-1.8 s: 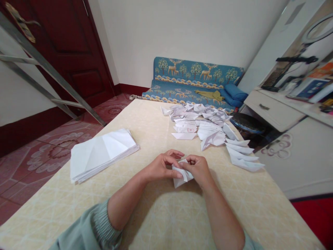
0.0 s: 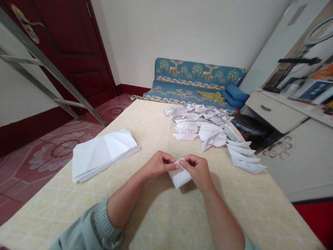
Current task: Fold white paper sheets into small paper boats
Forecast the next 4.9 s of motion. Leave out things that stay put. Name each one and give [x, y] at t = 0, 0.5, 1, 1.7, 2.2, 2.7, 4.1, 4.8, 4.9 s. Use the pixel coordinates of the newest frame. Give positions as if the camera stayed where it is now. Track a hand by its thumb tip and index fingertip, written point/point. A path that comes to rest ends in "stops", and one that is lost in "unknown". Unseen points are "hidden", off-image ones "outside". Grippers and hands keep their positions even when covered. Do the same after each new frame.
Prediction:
folded white paper sheet: [180, 175] [179, 169] [176, 168] [174, 168] [176, 168] [170, 149] [174, 159] [178, 152] [175, 151]
left hand: [180, 167]/[178, 169] [179, 167]/[178, 170] [177, 166]/[176, 169] [177, 166]/[175, 170] [178, 165]/[177, 168] [171, 150]/[170, 151] [176, 155]/[177, 156] [174, 152]/[171, 147] [171, 150]/[171, 148]
right hand: [181, 161]/[181, 164] [186, 156]/[184, 154] [177, 185]/[173, 183] [175, 186]/[170, 186] [173, 181]/[175, 186] [174, 159]/[175, 159] [181, 157]/[179, 158] [189, 155]/[185, 157] [185, 156]/[183, 160]

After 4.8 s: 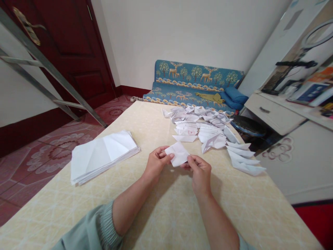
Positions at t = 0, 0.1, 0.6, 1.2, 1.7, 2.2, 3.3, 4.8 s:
folded white paper sheet: [177, 154] [175, 154] [176, 161] [180, 164] [178, 166] [174, 173] [176, 161] [175, 161]
left hand: [174, 154]/[171, 149] [171, 152]/[171, 149] [176, 157]/[175, 152] [178, 161]/[174, 156] [174, 157]/[168, 157] [175, 156]/[173, 151] [169, 150]/[167, 160] [171, 151]/[172, 157]
right hand: [189, 157]/[185, 159] [185, 158]/[182, 162] [182, 160]/[181, 166] [186, 159]/[186, 165] [183, 160]/[187, 169] [180, 162]/[180, 166] [183, 159]/[184, 162] [180, 160]/[179, 161]

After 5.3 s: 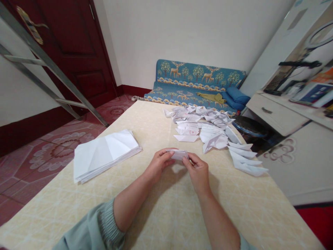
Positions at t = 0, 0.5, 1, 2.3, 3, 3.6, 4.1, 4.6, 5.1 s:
folded white paper sheet: [178, 155] [178, 157] [176, 164] [176, 168] [176, 168] [176, 168] [178, 168] [175, 169] [176, 162]
left hand: [174, 152]/[177, 150] [172, 156]/[178, 150] [171, 162]/[177, 155] [173, 167]/[175, 164] [174, 162]/[172, 161] [175, 163]/[173, 156] [176, 163]/[175, 161] [178, 163]/[176, 167] [177, 158]/[177, 161]
right hand: [184, 158]/[182, 154] [186, 158]/[181, 153] [186, 164]/[180, 162] [182, 169]/[183, 170] [182, 163]/[184, 168] [181, 164]/[182, 162] [184, 162]/[184, 163] [180, 162]/[182, 161] [183, 158]/[187, 157]

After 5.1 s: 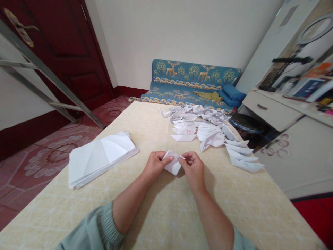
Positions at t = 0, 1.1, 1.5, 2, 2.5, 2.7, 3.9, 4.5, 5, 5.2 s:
folded white paper sheet: [173, 162] [179, 175] [176, 149] [179, 154] [177, 156] [176, 157] [177, 161] stops
left hand: [174, 158]/[174, 161] [175, 168]/[171, 176] [171, 152]/[173, 159] [176, 158]/[174, 163] [174, 160]/[173, 154] [170, 161]/[170, 147] [174, 162]/[175, 161] [174, 161]/[173, 158] [174, 161]/[173, 155] [174, 161]/[173, 155]
right hand: [180, 157]/[184, 157] [182, 159]/[183, 163] [182, 155]/[182, 152] [181, 158]/[181, 156] [181, 160]/[182, 160] [185, 163]/[183, 164] [181, 162]/[182, 167] [181, 160]/[183, 163] [180, 161]/[183, 162] [181, 161]/[183, 160]

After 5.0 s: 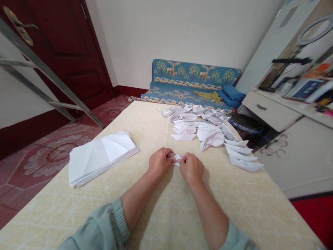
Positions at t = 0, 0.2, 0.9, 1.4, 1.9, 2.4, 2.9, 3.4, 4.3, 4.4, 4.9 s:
folded white paper sheet: [176, 160] [177, 160] [177, 158] [179, 160] [174, 160] [174, 156] [173, 158] [171, 159] [175, 156] [175, 155] [172, 149]
left hand: [174, 160]/[173, 154] [174, 160]/[173, 154] [175, 157]/[173, 156] [173, 153]/[173, 164] [179, 163]/[176, 165] [176, 160]/[174, 164] [176, 157]/[175, 162] [170, 150]/[169, 161] [178, 163]/[175, 145] [177, 162]/[174, 144] [172, 153]/[167, 138]
right hand: [180, 160]/[183, 161] [180, 161]/[183, 159] [180, 158]/[181, 158] [184, 156]/[183, 160] [179, 157]/[180, 160] [184, 153]/[180, 157] [183, 156]/[182, 163] [183, 155]/[182, 163] [185, 152]/[184, 160] [185, 152]/[184, 160] [181, 154]/[178, 161]

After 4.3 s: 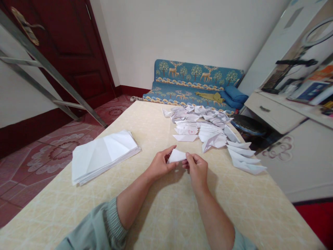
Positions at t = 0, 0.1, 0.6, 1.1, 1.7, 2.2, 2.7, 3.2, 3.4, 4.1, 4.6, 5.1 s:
folded white paper sheet: [177, 156] [177, 156] [174, 149] [171, 151] [167, 158] [176, 162] [181, 164] [177, 158] [176, 155] [173, 161] [176, 159] [176, 160]
left hand: [179, 163]/[177, 146] [179, 163]/[176, 144] [174, 153]/[169, 138] [172, 155]/[172, 144] [172, 157]/[173, 154] [176, 158]/[179, 162] [183, 176]/[185, 163] [180, 166]/[173, 161] [178, 162]/[171, 159] [177, 158]/[177, 156] [178, 158]/[176, 154] [176, 156]/[174, 158]
right hand: [187, 153]/[186, 161] [187, 153]/[185, 161] [183, 155]/[180, 162] [176, 159]/[174, 167] [170, 163]/[176, 167] [180, 159]/[180, 162] [183, 160]/[184, 164] [185, 155]/[185, 165] [178, 159]/[178, 159] [178, 161]/[178, 166] [180, 159]/[181, 157] [178, 159]/[178, 164]

